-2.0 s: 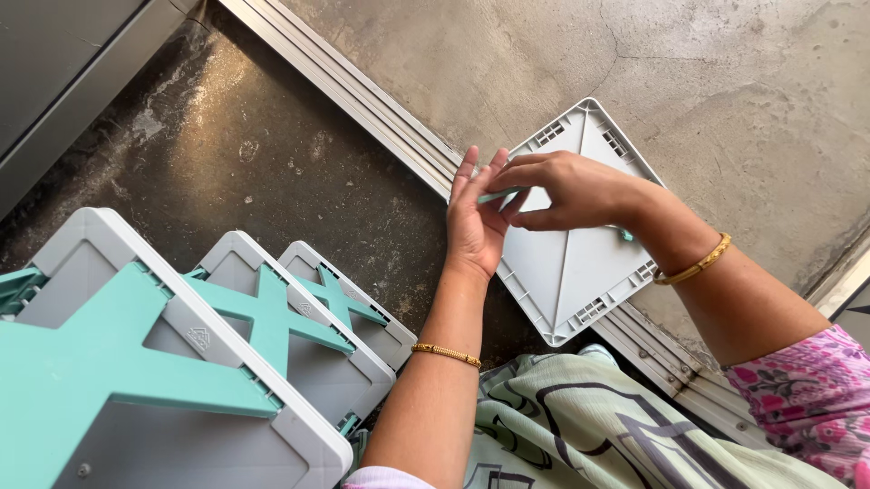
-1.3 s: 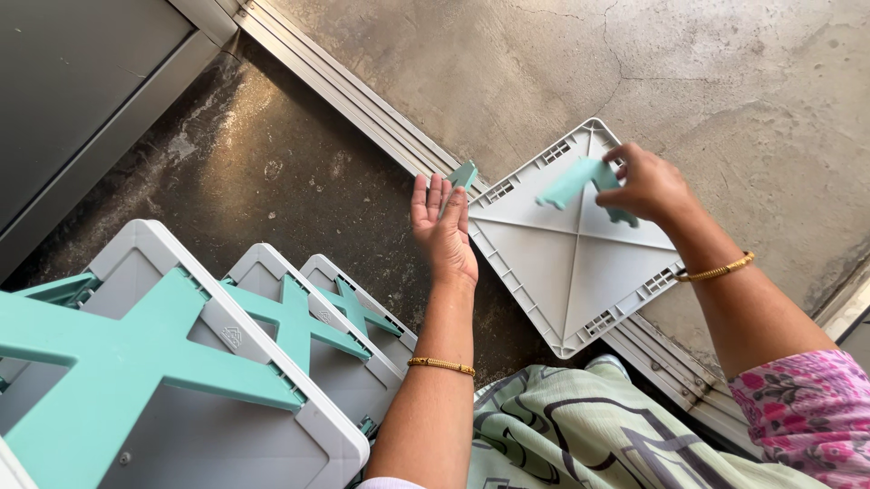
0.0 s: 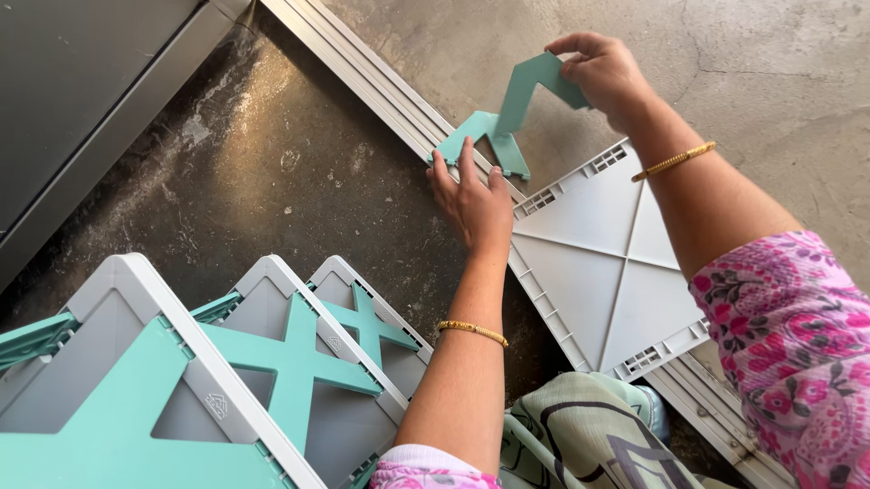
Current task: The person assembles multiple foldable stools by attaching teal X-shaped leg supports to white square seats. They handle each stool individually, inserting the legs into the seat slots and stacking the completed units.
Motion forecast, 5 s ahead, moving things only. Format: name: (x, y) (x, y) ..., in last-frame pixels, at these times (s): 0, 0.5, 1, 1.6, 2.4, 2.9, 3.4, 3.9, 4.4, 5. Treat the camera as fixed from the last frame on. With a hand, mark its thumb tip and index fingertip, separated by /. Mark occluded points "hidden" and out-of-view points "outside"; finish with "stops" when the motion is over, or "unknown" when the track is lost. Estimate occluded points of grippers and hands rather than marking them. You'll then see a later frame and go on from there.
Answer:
teal V-shaped half support: (481, 136) (484, 134) (497, 129) (507, 134) stops
teal V-shaped half support: (538, 79) (525, 102) (509, 94) (545, 104) stops
white square plastic panel: (625, 258) (625, 258) (625, 258) (625, 258) (815, 226) (711, 272) (731, 271) stops
white and teal tiered rack: (217, 380) (217, 380) (217, 380) (217, 380) (217, 380) (217, 380) (217, 380) (217, 380) (229, 299) (190, 333)
left hand: (497, 170)/(464, 136) (520, 156)/(463, 117) (518, 165)/(484, 111) (519, 163)/(471, 142) (736, 352)/(775, 353) (623, 384)/(666, 368) outside unknown
right hand: (567, 65)/(551, 49) (535, 131)/(529, 72) (551, 104)/(518, 93) (642, 126)/(665, 104) outside (841, 285)/(845, 269) (849, 75)/outside unknown

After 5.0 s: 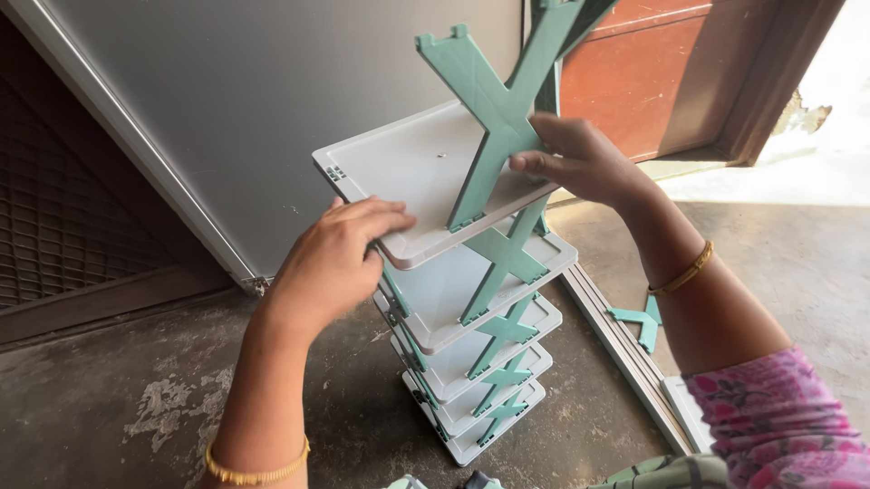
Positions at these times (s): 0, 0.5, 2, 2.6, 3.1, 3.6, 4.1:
teal X-shaped support: (506, 115) (471, 136) (724, 154) (660, 296) (640, 318) (639, 299) (639, 299)
white and teal tiered rack: (476, 299) (421, 305) stops
white square plastic panel: (438, 163) (383, 173) stops
left hand: (372, 246)/(411, 220) (461, 170)/(442, 160) (683, 191)/(674, 163) (636, 285)/(622, 277) (628, 307)/(611, 315) (681, 258)/(660, 251) (750, 206)/(695, 127)
right hand: (512, 159)/(528, 152) (486, 179)/(500, 162) (758, 208)/(733, 203) (662, 308)/(657, 306) (648, 331)/(654, 318) (662, 258)/(662, 252) (666, 130)/(664, 114)

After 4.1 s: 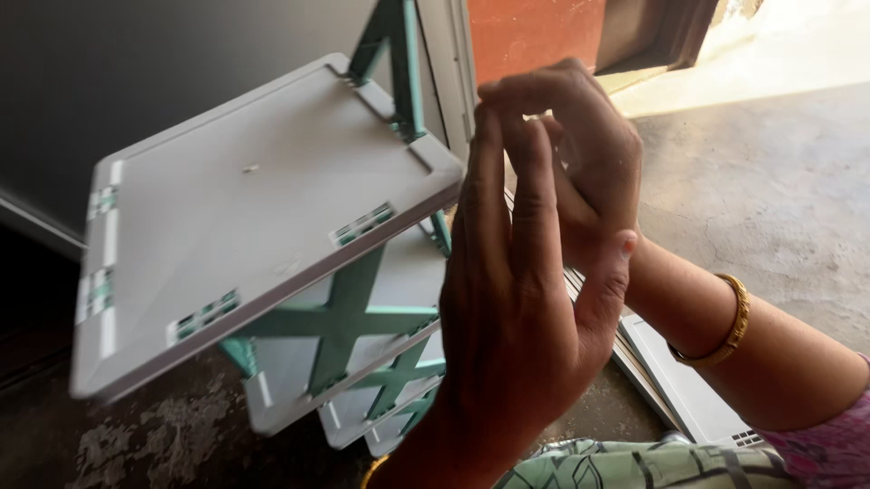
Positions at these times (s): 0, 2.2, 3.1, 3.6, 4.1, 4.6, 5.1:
teal X-shaped support: (394, 41) (196, 168) hidden hidden (633, 214) (613, 241) (619, 272)
left hand: (618, 236)/(518, 137) (50, 253)/(24, 225) (50, 187)/(129, 235) (129, 213)/(202, 239) (530, 181)/(536, 193) (585, 239)/(582, 238) (586, 274)/(571, 269)
right hand: (509, 125)/(502, 103) (288, 149)/(292, 156) (330, 108)/(324, 152) unknown

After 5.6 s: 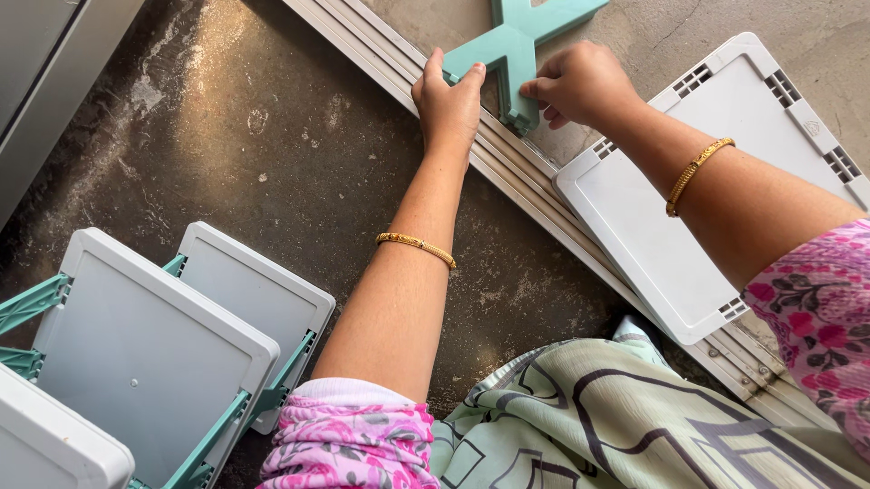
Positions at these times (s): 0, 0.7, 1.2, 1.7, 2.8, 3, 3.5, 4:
teal X-shaped support: (517, 35) outside stops
white and teal tiered rack: (143, 367) (143, 367) (143, 367) (143, 367) (111, 257) (126, 276) (132, 263) (127, 258)
left hand: (481, 66)/(434, 47) (455, 59)/(429, 1) unknown
right hand: (527, 91)/(540, 97) (463, 49)/(467, 43) unknown

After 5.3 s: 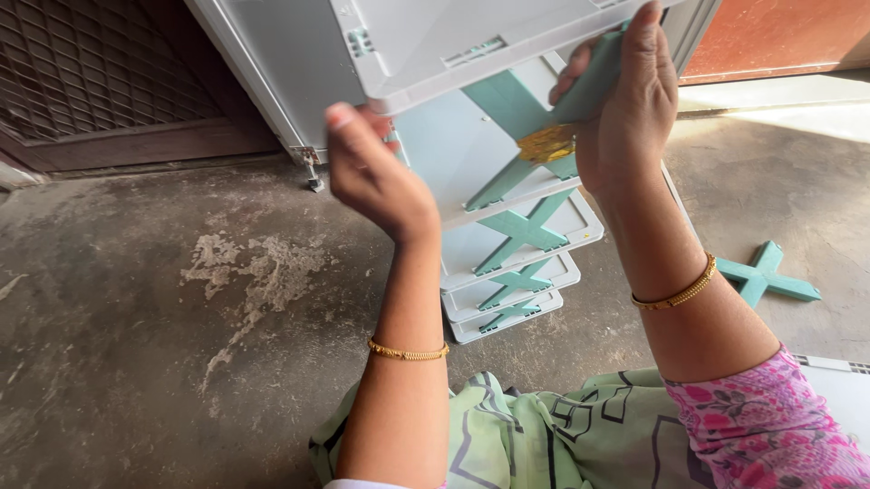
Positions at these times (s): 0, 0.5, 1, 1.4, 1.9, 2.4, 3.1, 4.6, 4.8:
white and teal tiered rack: (510, 211) (534, 204) (546, 233) (552, 230) (542, 239) (534, 241) (512, 245) (515, 218) (517, 212)
white square plastic panel: (476, 30) (476, 30) (476, 30) (476, 30) (532, 44) (538, 50) (538, 48) outside outside
left hand: (345, 120)/(377, 110) (471, 94)/(446, 69) (560, 118)/(541, 128) (521, 130)/(518, 103) (474, 132)/(500, 108) (456, 132)/(498, 116) (455, 132)/(494, 124) (432, 98)/(391, 73) (428, 105)/(384, 65)
right hand: (659, 17)/(609, 39) outside/(763, 29) outside/(755, 1) (712, 84)/(661, 57) (709, 74)/(630, 57) (705, 76)/(598, 96) (697, 79)/(602, 94) (522, 176)/(598, 112) (545, 158)/(611, 105)

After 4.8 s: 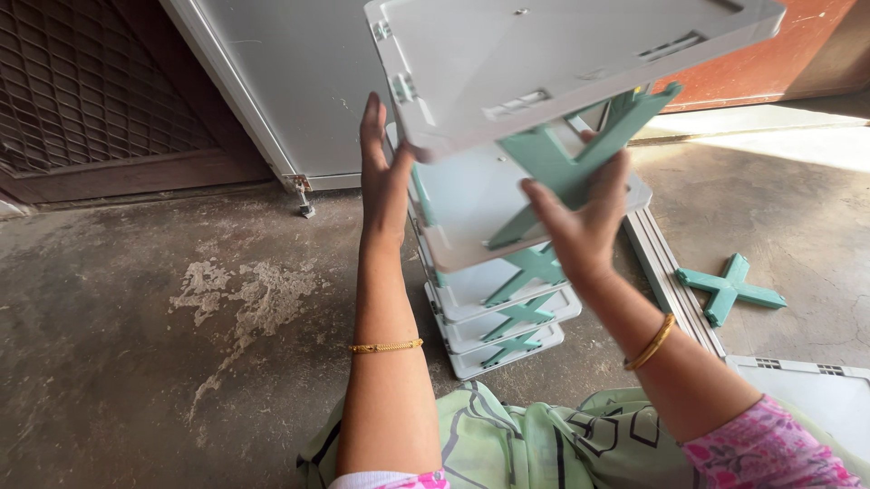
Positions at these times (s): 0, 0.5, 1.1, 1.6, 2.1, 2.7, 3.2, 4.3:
white and teal tiered rack: (503, 238) (501, 259) (533, 257) (524, 261) (528, 266) (539, 264) (556, 238) (556, 238)
white square plastic panel: (551, 48) (551, 48) (551, 48) (551, 53) (580, 69) (556, 121) (590, 53) outside
left hand: (417, 135)/(374, 94) (448, 154)/(450, 137) (536, 141)/(527, 138) (456, 133)/(495, 118) (449, 128)/(487, 135) (457, 128)/(506, 141) (485, 125)/(454, 108) outside
right hand: (528, 188)/(588, 140) (685, 127)/(666, 106) (784, 119)/(685, 109) (726, 114)/(649, 107) (705, 137)/(649, 159) (669, 168)/(659, 108) (707, 88)/(710, 85) outside

